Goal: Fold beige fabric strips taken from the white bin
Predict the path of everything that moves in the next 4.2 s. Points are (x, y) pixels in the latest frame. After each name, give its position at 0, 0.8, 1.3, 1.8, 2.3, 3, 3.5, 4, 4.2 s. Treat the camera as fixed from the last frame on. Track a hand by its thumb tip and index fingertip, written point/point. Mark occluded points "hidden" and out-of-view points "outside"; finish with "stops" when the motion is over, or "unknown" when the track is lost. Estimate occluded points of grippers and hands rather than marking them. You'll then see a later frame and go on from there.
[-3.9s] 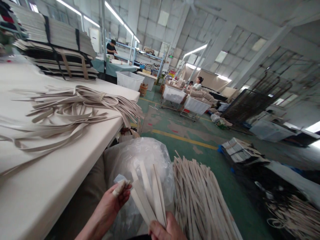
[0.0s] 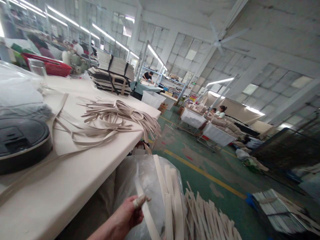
bunch of beige fabric strips: hidden hidden (160, 205) (158, 205) (152, 203) (150, 204) (150, 211) (156, 209) (158, 209)
narrow clear plastic sleeve: (142, 195) (133, 199) (133, 201) (142, 199) (131, 201) (136, 202) (135, 211) (138, 192) (132, 191)
left hand: (148, 194)/(149, 200) (143, 208)/(140, 217) (152, 226)/(150, 239) (147, 232)/outside (142, 210)/(140, 214) (139, 204)/(139, 208) (140, 206)/(141, 211) (142, 209)/(144, 204) (140, 204)/(138, 209)

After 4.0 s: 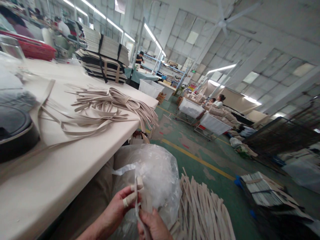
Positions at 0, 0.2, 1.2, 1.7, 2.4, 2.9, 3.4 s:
bunch of beige fabric strips: (152, 193) (154, 193) (145, 194) (143, 190) (142, 193) (149, 188) (148, 188)
narrow clear plastic sleeve: (134, 179) (128, 178) (125, 185) (125, 184) (127, 188) (132, 191) (130, 190)
left hand: (137, 195)/(140, 190) (136, 190)/(134, 194) (134, 189)/(136, 194) (134, 189)/(137, 191) (135, 189)/(139, 191) (136, 191)/(139, 192) (133, 188)/(134, 190)

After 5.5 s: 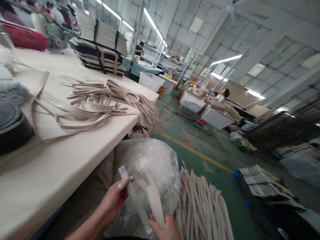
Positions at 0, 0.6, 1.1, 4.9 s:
bunch of beige fabric strips: (155, 201) (149, 189) (149, 189) outside
narrow clear plastic sleeve: (133, 197) (133, 185) (134, 182) hidden
left hand: (131, 179)/(132, 180) (140, 192)/(142, 193) (139, 188)/(139, 187) unknown
right hand: (150, 221)/(149, 221) (138, 203)/(139, 211) (140, 202)/(139, 210) outside

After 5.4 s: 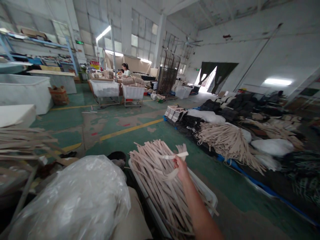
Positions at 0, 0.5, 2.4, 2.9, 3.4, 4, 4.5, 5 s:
bunch of beige fabric strips: (176, 163) (143, 137) hidden (179, 205) (152, 195) (95, 226) (86, 222) (103, 191)
right hand: (175, 154)/(174, 156) (134, 147)/(127, 152) unknown

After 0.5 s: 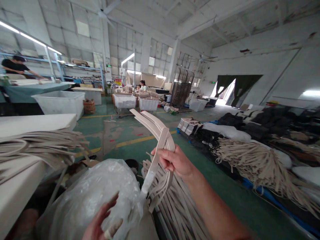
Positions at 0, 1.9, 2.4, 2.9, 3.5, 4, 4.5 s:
bunch of beige fabric strips: (164, 143) hidden (194, 225) (165, 203) (117, 220) (107, 217) (124, 189)

